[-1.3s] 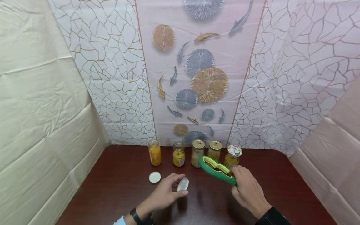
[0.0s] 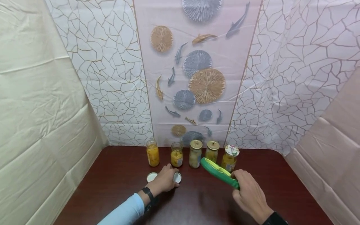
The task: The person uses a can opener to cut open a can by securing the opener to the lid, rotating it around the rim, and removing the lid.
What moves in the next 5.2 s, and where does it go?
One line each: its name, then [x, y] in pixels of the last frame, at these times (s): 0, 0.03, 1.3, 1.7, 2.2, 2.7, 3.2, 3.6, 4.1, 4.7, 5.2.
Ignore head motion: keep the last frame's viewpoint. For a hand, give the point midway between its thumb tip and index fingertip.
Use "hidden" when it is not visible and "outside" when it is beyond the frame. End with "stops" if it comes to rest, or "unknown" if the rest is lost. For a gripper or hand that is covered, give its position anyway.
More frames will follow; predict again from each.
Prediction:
green jar opener: [220, 173] [220, 173] [216, 177] [211, 185] [217, 181] [223, 175] [223, 172] [223, 170] [213, 168] [208, 168] [209, 171]
glass jar of pale fruit: [195, 157] [195, 157] [195, 157] [195, 157] [195, 157] [195, 157] [196, 154] [197, 157] [202, 179] [203, 185] [204, 188]
gold metal lid: [196, 144] [196, 144] [196, 144] [196, 144] [196, 144] [196, 144] [197, 144] [197, 146] [207, 163] [212, 169] [213, 173]
left hand: [183, 178] [183, 178] [200, 183] [197, 177] [195, 173] [198, 156] [201, 152] [202, 154] [210, 170] [214, 178] [216, 181]
right hand: [239, 182] [239, 182] [235, 184] [232, 191] [237, 191] [242, 186] [242, 182] [241, 181] [233, 175] [230, 174] [232, 177]

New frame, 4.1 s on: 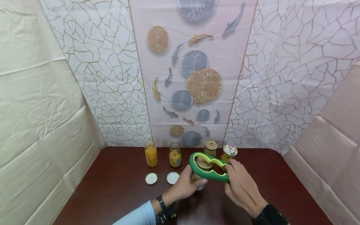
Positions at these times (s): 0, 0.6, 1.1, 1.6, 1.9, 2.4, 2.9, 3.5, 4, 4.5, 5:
green jar opener: [211, 167] [206, 168] [206, 171] [206, 174] [206, 181] [208, 181] [218, 177] [222, 178] [222, 180] [220, 180] [219, 180]
glass jar of pale fruit: [199, 179] [200, 185] [201, 188] [201, 190] [204, 201] [205, 202] [195, 190] [194, 169] [193, 161] [193, 156] [192, 157]
gold metal lid: [204, 163] [209, 169] [210, 173] [211, 175] [211, 181] [213, 181] [223, 178] [227, 178] [227, 180] [226, 180] [224, 180]
left hand: [208, 170] [211, 178] [213, 180] [212, 182] [212, 186] [213, 189] [202, 186] [200, 167] [198, 157] [195, 153] [197, 165]
right hand: [231, 174] [228, 173] [229, 177] [226, 174] [222, 177] [222, 177] [230, 175] [237, 177] stops

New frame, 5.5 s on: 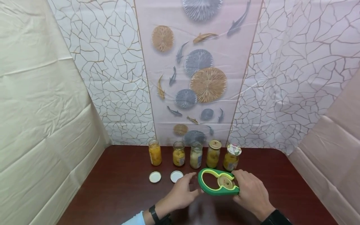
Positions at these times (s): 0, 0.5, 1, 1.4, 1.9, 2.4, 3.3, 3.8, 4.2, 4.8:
green jar opener: [220, 182] [214, 183] [210, 187] [212, 188] [223, 178] [232, 175] [234, 180] [234, 183] stops
gold metal lid: [226, 182] [219, 184] [216, 188] [218, 188] [202, 185] [190, 183] [193, 198] [194, 196] [197, 187] [197, 178]
left hand: [204, 179] [216, 182] [219, 182] [221, 181] [207, 176] [195, 179] [200, 200] [201, 197] [202, 188] [203, 179]
right hand: [237, 181] [230, 182] [224, 182] [226, 182] [239, 178] [246, 176] [248, 178] [246, 182] stops

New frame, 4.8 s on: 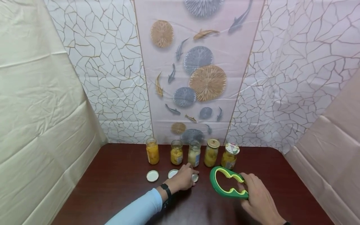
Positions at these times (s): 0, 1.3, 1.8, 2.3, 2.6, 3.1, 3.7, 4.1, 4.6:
green jar opener: [230, 182] [230, 174] [232, 174] [234, 172] [234, 171] [233, 170] [235, 170] [237, 171] [239, 169]
glass jar of yellow fruit: [211, 156] [211, 156] [211, 156] [211, 156] [211, 156] [211, 156] [211, 156] [214, 154] [213, 168]
gold metal lid: [213, 143] [213, 143] [213, 143] [213, 143] [213, 143] [213, 143] [213, 143] [215, 144] [214, 155]
left hand: [201, 178] [193, 182] [194, 184] [197, 183] [200, 185] [210, 175] [214, 153] [217, 152] [218, 164]
right hand: [243, 181] [248, 183] [248, 183] [250, 183] [251, 183] [249, 181] [252, 181] [254, 182] [255, 179]

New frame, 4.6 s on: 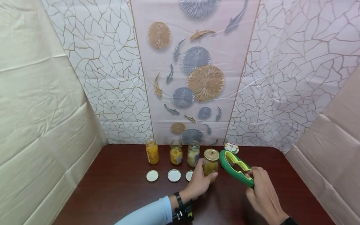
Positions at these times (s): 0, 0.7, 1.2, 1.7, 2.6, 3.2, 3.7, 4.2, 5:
green jar opener: [237, 169] [232, 171] [215, 170] [209, 169] [207, 172] [211, 181] [210, 181] [222, 178] [227, 187]
glass jar of yellow fruit: [210, 167] [200, 179] [201, 184] [203, 186] [203, 189] [208, 193] [208, 194] [206, 191] [211, 166]
gold metal lid: [212, 154] [203, 167] [208, 169] [213, 170] [212, 174] [215, 180] [214, 180] [226, 178] [232, 187]
left hand: [217, 164] [209, 173] [211, 176] [214, 177] [214, 181] [217, 187] [216, 189] [213, 187] [216, 168]
right hand: [253, 178] [249, 180] [236, 176] [234, 173] [232, 176] [229, 176] [228, 176] [237, 178] [245, 186]

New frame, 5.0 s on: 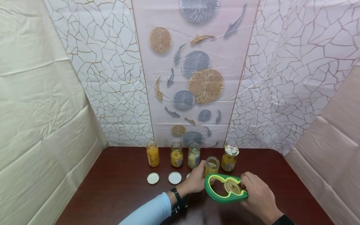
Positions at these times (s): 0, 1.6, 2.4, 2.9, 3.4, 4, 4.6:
green jar opener: [227, 188] [221, 186] [223, 187] [214, 193] [214, 193] [216, 190] [234, 176]
glass jar of yellow fruit: [212, 167] [212, 155] stops
gold metal lid: [232, 187] [226, 187] [228, 188] [219, 192] [219, 192] [219, 190] [194, 188]
left hand: [216, 170] [214, 157] [214, 182] [219, 186] [222, 184] [221, 182] [200, 179]
right hand: [245, 187] [238, 187] [240, 189] [231, 188] [230, 188] [236, 190] [248, 179]

